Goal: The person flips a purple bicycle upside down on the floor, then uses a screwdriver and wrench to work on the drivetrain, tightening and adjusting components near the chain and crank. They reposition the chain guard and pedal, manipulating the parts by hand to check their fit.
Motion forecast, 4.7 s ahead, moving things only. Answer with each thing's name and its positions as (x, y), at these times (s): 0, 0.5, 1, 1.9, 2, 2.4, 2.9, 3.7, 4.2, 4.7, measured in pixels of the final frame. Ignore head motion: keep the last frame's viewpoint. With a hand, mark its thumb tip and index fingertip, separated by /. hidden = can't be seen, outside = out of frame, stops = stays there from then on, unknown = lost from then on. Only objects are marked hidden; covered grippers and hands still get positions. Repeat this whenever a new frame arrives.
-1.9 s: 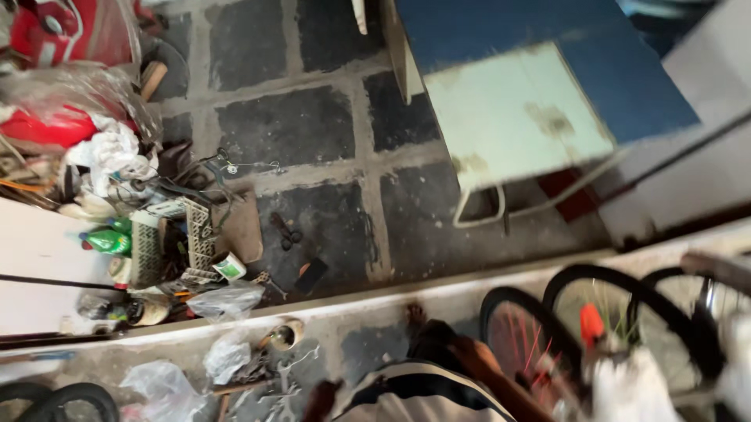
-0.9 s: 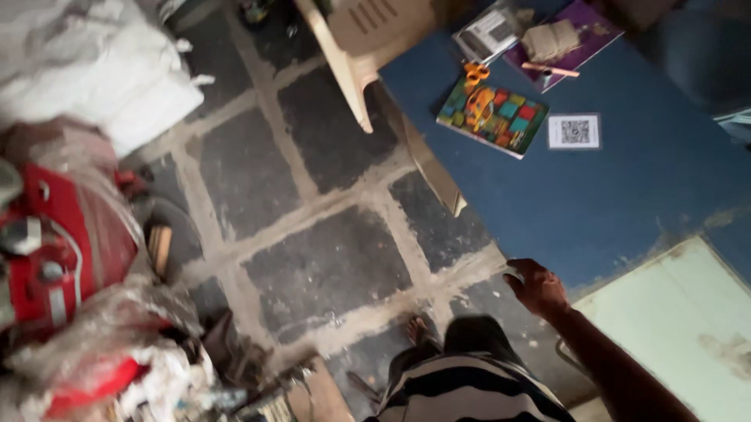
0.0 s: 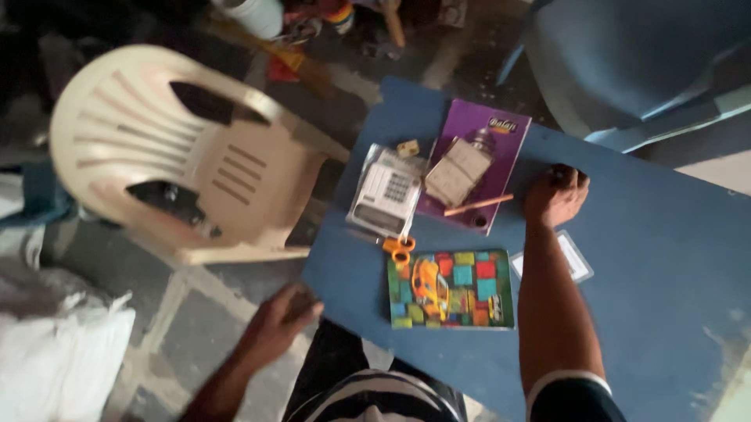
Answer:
desk drawer: hidden (486, 125) (479, 156) (479, 157) (478, 153) (480, 133) (485, 119) stops
small clear plastic bag: hidden hidden hidden hidden hidden (481, 132) (484, 139) (468, 142) (459, 136) (459, 136)
left hand: (319, 309)/(315, 301) (464, 99)/(462, 96) (459, 159)/(475, 148) (465, 141)/(474, 129) (471, 135)/(478, 121) (478, 105)/(480, 90) (497, 130)/(515, 128) (473, 145)/(479, 142) (493, 129)/(493, 132) (503, 115)/(504, 109)
right hand: (554, 167)/(558, 163) (558, 200)/(564, 200) (559, 215)/(564, 215) (554, 213)/(561, 214) (555, 214)/(561, 215) (554, 216)/(561, 215) (552, 212)/(561, 209) (556, 214)/(565, 212) (553, 216)/(564, 214) (554, 207)/(561, 207)

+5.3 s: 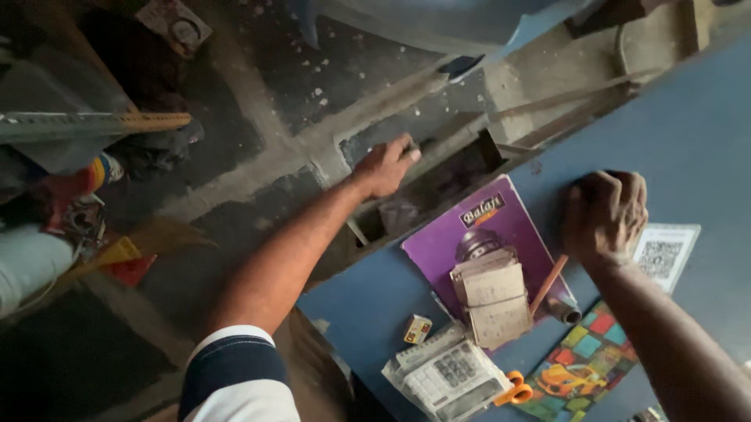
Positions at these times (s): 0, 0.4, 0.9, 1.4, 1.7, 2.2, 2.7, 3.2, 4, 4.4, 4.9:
gold coin: hidden (413, 161) (354, 277) outside outside outside outside outside outside outside outside
left hand: (424, 152)/(418, 144) (415, 161)/(419, 159) (344, 285)/(356, 260) outside outside outside outside outside outside outside outside
right hand: (578, 189)/(587, 184) (572, 182)/(582, 178) (550, 163)/(563, 150) outside outside outside outside outside outside outside outside

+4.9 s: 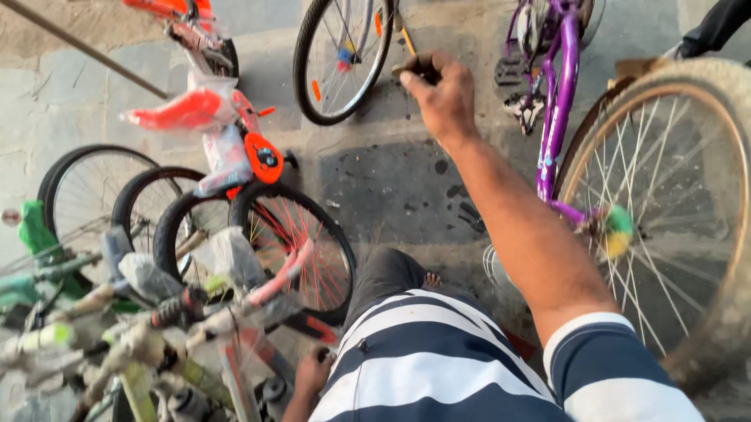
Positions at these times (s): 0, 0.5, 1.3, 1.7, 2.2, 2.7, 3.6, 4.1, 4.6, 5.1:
gold coin: (400, 70) outside hidden hidden hidden hidden hidden hidden hidden hidden
left hand: (337, 347)/(327, 343) (319, 236)/(314, 236) (338, 152)/(330, 158) (381, 60)/(374, 61) outside outside outside outside/(576, 9) outside (508, 16)/(500, 18)
right hand: (404, 75)/(406, 72) outside outside (504, 62)/(509, 63) (530, 122)/(535, 129) (536, 93)/(540, 105) (562, 40)/(570, 48) (572, 58)/(579, 62) (572, 49)/(579, 52) (530, 56)/(533, 69)

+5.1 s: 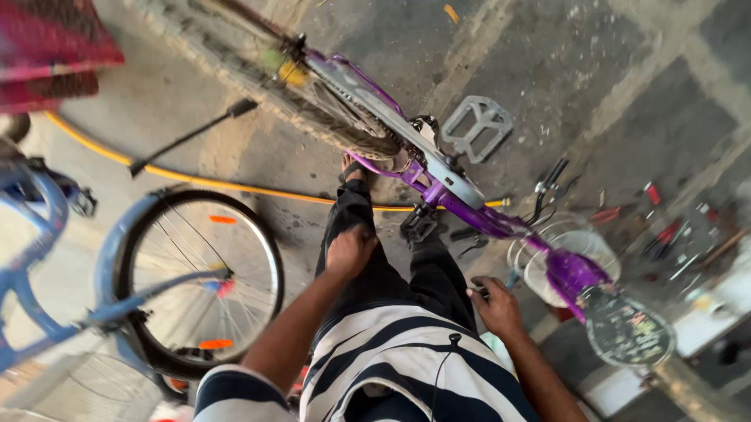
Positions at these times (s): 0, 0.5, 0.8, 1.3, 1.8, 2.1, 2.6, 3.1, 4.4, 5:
left hand: (383, 236)/(371, 231) (442, 194)/(434, 168) (416, 259)/(397, 236) (319, 346)/(320, 332) (305, 296)/(301, 295) (387, 224)/(381, 193) (411, 204)/(400, 168) (397, 186)/(383, 151) (428, 153)/(436, 145) (435, 157)/(436, 156)
right hand: (463, 285)/(469, 273) (448, 315)/(453, 307) (430, 342)/(435, 331) (399, 361)/(396, 351) (414, 275)/(432, 262) (468, 219)/(496, 209) (482, 206)/(505, 205) (479, 204)/(501, 203) (504, 190)/(519, 191) (485, 211)/(508, 213)

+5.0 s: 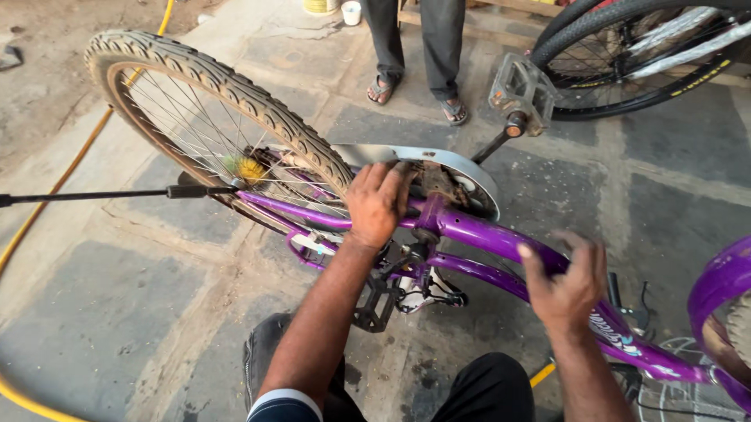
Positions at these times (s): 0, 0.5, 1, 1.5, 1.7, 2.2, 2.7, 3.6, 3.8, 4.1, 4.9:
left hand: (409, 176)/(405, 161) (408, 175)/(403, 161) (405, 175)/(398, 164) (407, 172)/(401, 163) (401, 174)/(398, 163) (400, 174)/(394, 168) (408, 169)/(402, 163) (400, 176)/(401, 163) (404, 172)/(399, 164) (396, 173)/(397, 164) (385, 309)/(354, 262)
right hand: (517, 243)/(552, 237) (463, 201)/(472, 174) (466, 187)/(472, 171) (463, 188)/(473, 174) (462, 188)/(474, 174) (461, 189)/(476, 176) (467, 190)/(481, 176) (462, 140)/(478, 128) (477, 149)/(496, 147) (483, 154)/(498, 151) (486, 157)/(498, 151)

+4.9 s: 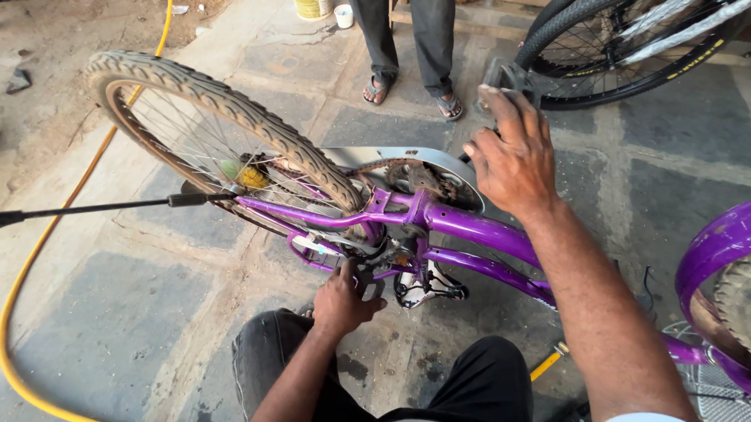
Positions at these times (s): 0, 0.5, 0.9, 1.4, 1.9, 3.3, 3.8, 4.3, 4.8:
purple bicycle: (420, 211) (420, 211) (420, 211) (419, 208) (415, 204) (417, 310) (417, 275) (426, 290) (423, 251)
left hand: (384, 303)/(353, 259) (352, 275)/(330, 248) (393, 302)/(366, 274) (440, 303)/(449, 262) (465, 328)/(461, 274) (370, 358)/(373, 342) (404, 415)/(450, 417) outside/(502, 414) (280, 316)/(272, 305)
right hand: (471, 151)/(482, 144) (492, 166)/(495, 154) (464, 146)/(464, 123) (554, 220)/(558, 220) (556, 228)/(559, 229) (568, 284)/(559, 293) (562, 269)/(547, 284) (555, 225)/(546, 246) (543, 297)/(568, 306)

